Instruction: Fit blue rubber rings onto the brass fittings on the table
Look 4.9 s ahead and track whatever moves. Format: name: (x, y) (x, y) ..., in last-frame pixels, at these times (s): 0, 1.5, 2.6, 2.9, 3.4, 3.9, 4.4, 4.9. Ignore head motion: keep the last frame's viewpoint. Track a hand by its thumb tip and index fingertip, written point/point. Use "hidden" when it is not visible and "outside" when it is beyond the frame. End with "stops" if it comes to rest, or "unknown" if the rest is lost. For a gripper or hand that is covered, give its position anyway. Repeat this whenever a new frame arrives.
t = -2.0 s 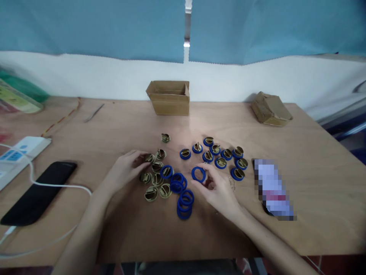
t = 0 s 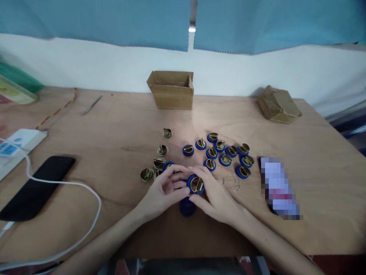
blue rubber ring: (196, 184) (194, 183) (192, 179) (191, 180) (191, 180) (188, 183) (190, 189) (188, 188)
brass fitting: (196, 184) (194, 183) (193, 180) (193, 182) (191, 182) (188, 182) (191, 188) (188, 186)
left hand: (189, 191)/(187, 173) (189, 188)/(184, 180) (188, 187)/(184, 171) (190, 190)/(188, 169) (182, 181)/(190, 171) (190, 193)/(189, 171) (192, 198)/(192, 180) (190, 195)/(189, 178)
right hand: (189, 194)/(187, 169) (201, 184)/(190, 174) (197, 187)/(191, 171) (198, 186)/(191, 170) (200, 185)/(193, 177) (208, 181)/(204, 171) (212, 183)/(217, 179) (205, 184)/(206, 179)

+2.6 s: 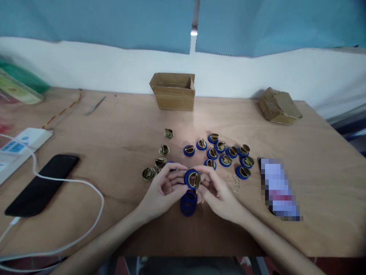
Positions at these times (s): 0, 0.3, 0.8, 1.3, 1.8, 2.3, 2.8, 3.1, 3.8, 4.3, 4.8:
blue rubber ring: (192, 179) (192, 180) (192, 179) (188, 182) (190, 189) (188, 187) (188, 186) (188, 185) (188, 190) (187, 189) (190, 200)
brass fitting: (193, 180) (193, 181) (192, 181) (188, 181) (191, 187) (189, 185) (189, 184) (188, 183) (189, 189) (189, 187) (193, 198)
left hand: (189, 186)/(185, 170) (190, 189)/(188, 169) (183, 180)/(190, 171) (190, 192)/(190, 170) (192, 197)/(193, 179) (190, 194)/(189, 177) (190, 193)/(189, 177) (190, 192)/(189, 176) (190, 196)/(191, 180) (190, 195)/(190, 179) (192, 204)/(198, 189)
right hand: (198, 186)/(192, 170) (198, 186)/(192, 169) (201, 184)/(193, 176) (208, 180)/(205, 170) (212, 183)/(218, 180) (206, 184)/(207, 179) (212, 185)/(207, 186) (212, 185)/(207, 185) (205, 184)/(209, 184) (203, 181)/(207, 181) (201, 183)/(204, 185)

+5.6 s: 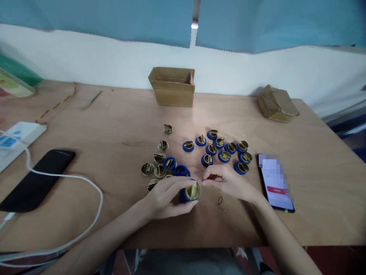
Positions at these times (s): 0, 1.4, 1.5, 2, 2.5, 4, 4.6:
blue rubber ring: (190, 192) (186, 173) (187, 174) (187, 175) (186, 178) stops
brass fitting: (193, 190) (186, 173) (188, 174) (187, 174) (187, 178) (185, 177) (183, 179)
left hand: (193, 198)/(195, 184) (186, 183)/(197, 185) (188, 184)/(199, 186) (190, 184)/(198, 184) (188, 187)/(195, 187) (192, 188)/(188, 172) (192, 191)/(192, 171)
right hand: (202, 183)/(205, 185) (207, 177)/(205, 170) (206, 178)/(202, 170) (201, 181)/(200, 177) (197, 184)/(194, 185) (197, 179)/(199, 190) (195, 184)/(197, 186)

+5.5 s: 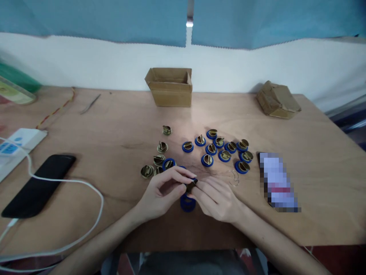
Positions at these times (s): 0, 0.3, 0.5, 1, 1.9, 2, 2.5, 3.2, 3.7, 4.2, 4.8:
blue rubber ring: (192, 184) (192, 184) (191, 183) (188, 180) (182, 182) (182, 183) (188, 191) (192, 164) (195, 157) stops
brass fitting: (190, 186) (190, 187) (190, 186) (187, 180) (181, 183) (181, 184) (189, 189) (191, 163) (195, 156) stops
blue rubber ring: (169, 164) (169, 164) (169, 164) (169, 164) (169, 164) (169, 164) (169, 164) (169, 164) (169, 166) (173, 162) (184, 184)
brass fitting: (169, 164) (169, 164) (169, 164) (169, 164) (169, 164) (169, 164) (169, 164) (169, 164) (168, 166) (172, 163) (183, 185)
left hand: (186, 186)/(191, 186) (186, 187)/(190, 187) (186, 189)/(190, 188) (183, 181)/(188, 178) (189, 190)/(184, 172) (188, 190)/(186, 174) (193, 199)/(193, 181) (189, 185)/(191, 184) (170, 163)/(170, 158) (171, 163)/(170, 165) (181, 188)/(184, 186)
right hand: (191, 193)/(190, 194) (194, 193)/(190, 194) (196, 190)/(190, 195) (191, 188)/(199, 184) (199, 185)/(199, 179) (194, 190)/(195, 182) (195, 189)/(192, 189) (197, 161)/(196, 164) (196, 166)/(192, 164) (195, 178)/(189, 178) (184, 194)/(184, 170)

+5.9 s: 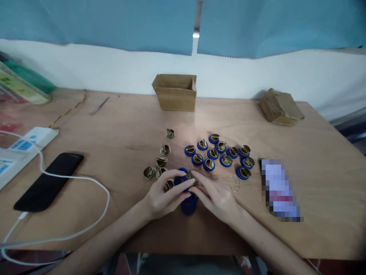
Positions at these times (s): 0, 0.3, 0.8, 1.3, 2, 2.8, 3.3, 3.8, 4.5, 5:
blue rubber ring: (181, 181) (180, 176) (184, 183) (185, 181) (186, 185) (189, 182) (191, 179) (190, 180) (191, 177) (191, 177)
brass fitting: (191, 177) (194, 174) (185, 184) (185, 180) (186, 184) (189, 182) (191, 180) (190, 182) (192, 178) (192, 178)
left hand: (185, 189)/(191, 181) (183, 189)/(176, 174) (187, 197)/(180, 187) (188, 192)/(186, 174) (190, 196)/(186, 180) (184, 187)/(190, 177) (184, 180)/(188, 170) (184, 180)/(184, 174) (186, 183)/(184, 177) (187, 184)/(183, 174)
right hand: (195, 188)/(193, 169) (197, 183)/(197, 166) (194, 192)/(192, 174) (194, 193)/(189, 172) (194, 188)/(189, 175) (195, 186)/(190, 174) (196, 184)/(191, 172) (196, 183)/(195, 176) (199, 178)/(202, 170) (198, 179)/(199, 171)

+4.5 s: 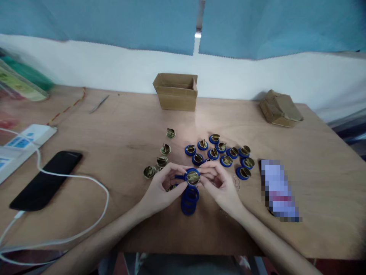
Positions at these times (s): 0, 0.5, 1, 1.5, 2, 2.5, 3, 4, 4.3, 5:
blue rubber ring: (192, 176) (192, 177) (191, 180) (191, 183) (193, 181) (191, 177) (193, 176) (184, 177) stops
brass fitting: (193, 177) (193, 177) (192, 182) (191, 187) (193, 183) (192, 176) (194, 177) (184, 175) stops
left hand: (187, 182)/(185, 177) (188, 184)/(184, 174) (186, 180)/(186, 176) (186, 180)/(183, 178) (187, 181)/(184, 171) (188, 182)/(185, 165) (188, 182)/(184, 165) (187, 183)/(187, 171) (187, 183)/(187, 173) (188, 183)/(187, 176)
right hand: (200, 177)/(203, 170) (199, 179)/(200, 171) (197, 181)/(196, 174) (199, 180)/(196, 175) (199, 176)/(199, 173) (198, 179)/(199, 170) (199, 178)/(201, 171) (203, 176)/(203, 177) (200, 184)/(200, 182) (200, 182)/(203, 181)

